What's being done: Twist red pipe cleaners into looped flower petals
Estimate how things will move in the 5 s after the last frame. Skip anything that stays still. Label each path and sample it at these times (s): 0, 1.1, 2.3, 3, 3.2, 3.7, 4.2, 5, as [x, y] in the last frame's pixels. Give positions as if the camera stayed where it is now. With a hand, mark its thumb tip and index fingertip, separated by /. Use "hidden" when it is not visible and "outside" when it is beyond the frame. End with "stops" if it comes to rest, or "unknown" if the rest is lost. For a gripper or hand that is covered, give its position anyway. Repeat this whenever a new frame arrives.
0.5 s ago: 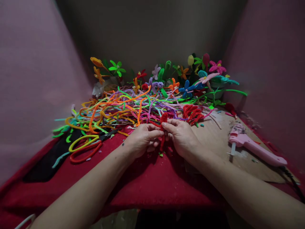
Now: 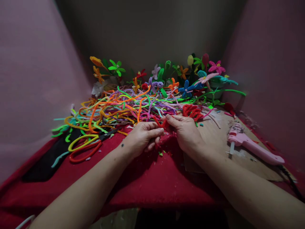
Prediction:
red pipe cleaner looped petal: [164, 125] [164, 127] [164, 123] [164, 123] [164, 118] [165, 118] [164, 118] [162, 124]
left hand: [166, 130]/[160, 136] [165, 130]/[161, 134] [163, 126]/[159, 134] [164, 127]/[159, 134] [162, 124]/[161, 132] [160, 122]/[157, 124] [164, 126]/[157, 130] [164, 128]/[156, 133]
right hand: [165, 115]/[166, 123] [164, 118]/[164, 125] [169, 111]/[165, 120] [166, 115]/[167, 123] [160, 119]/[161, 126] [160, 123]/[161, 126] [161, 121]/[165, 126] [163, 118]/[160, 123]

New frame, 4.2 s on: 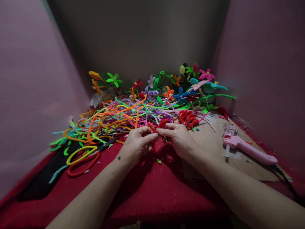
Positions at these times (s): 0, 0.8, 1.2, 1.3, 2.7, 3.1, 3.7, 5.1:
left hand: [161, 134]/[155, 138] [161, 136]/[154, 141] [158, 135]/[154, 138] [157, 134]/[153, 137] [164, 140]/[156, 147] [158, 137]/[156, 140] [156, 137]/[154, 140] [155, 138]/[155, 141]
right hand: [158, 129]/[162, 134] [159, 126]/[157, 131] [162, 122]/[160, 131] [159, 126]/[160, 131] [161, 130]/[162, 130] [161, 129]/[164, 128] [156, 135]/[156, 137] [155, 135]/[155, 138]

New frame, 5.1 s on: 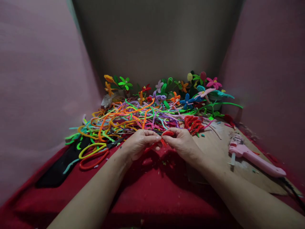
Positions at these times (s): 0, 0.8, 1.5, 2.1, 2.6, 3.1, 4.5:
red pipe cleaner looped petal: [167, 134] [170, 133] [167, 135] [170, 130] [168, 129] [161, 137] hidden
left hand: [162, 140]/[162, 142] [163, 140]/[163, 142] [161, 142]/[161, 150] [157, 139]/[161, 138] [168, 142]/[166, 147] [163, 133]/[163, 136] unknown
right hand: [163, 137]/[162, 140] [166, 139]/[172, 142] [163, 139]/[161, 141] [166, 134]/[169, 136] [164, 133]/[166, 136] [158, 143]/[165, 149] [158, 152]/[154, 153]

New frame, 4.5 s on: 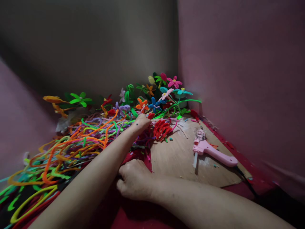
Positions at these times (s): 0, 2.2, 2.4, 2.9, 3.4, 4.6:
right hand: [119, 182]/[118, 180] [118, 186]/[117, 183] [117, 188]/[117, 184] [118, 187]/[116, 189] [110, 185]/[110, 196] [50, 148]/[48, 151]

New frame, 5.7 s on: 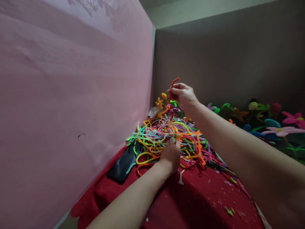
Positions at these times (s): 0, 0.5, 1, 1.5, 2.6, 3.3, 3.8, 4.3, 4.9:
long red pipe cleaner: [170, 93] [196, 81] [205, 107] [206, 122] [236, 142] [244, 160] [241, 166] [238, 163] [232, 158]
left hand: [176, 154]/[179, 144] [176, 152]/[178, 143] [175, 152]/[179, 144] [194, 131]/[187, 120] [239, 148]/[235, 151] [233, 169]/[223, 173] [234, 183]/[219, 186] [215, 167]/[203, 170] [209, 158]/[202, 161]
right hand: [171, 90]/[172, 89] [203, 73]/[206, 71] [210, 104]/[214, 102] [214, 114]/[217, 114] [248, 137]/[258, 137] unknown

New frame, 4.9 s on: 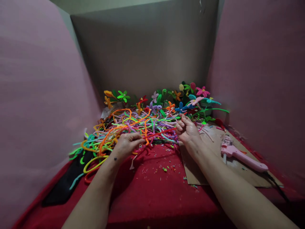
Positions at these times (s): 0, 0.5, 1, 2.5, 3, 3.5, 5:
long red pipe cleaner: [161, 134] [157, 135] [171, 140] [155, 131] [140, 146] [131, 163] [144, 130]
left hand: [145, 141]/[143, 145] [156, 144]/[155, 149] [164, 155]/[157, 162] [137, 129]/[136, 130] [118, 127]/[116, 130] [121, 129]/[117, 129] [141, 131]/[143, 129]
right hand: [181, 115]/[184, 116] [162, 127]/[160, 126] [178, 116]/[181, 122] [174, 123]/[179, 123] [156, 133]/[153, 133] [134, 198]/[126, 203] [161, 131]/[163, 129]

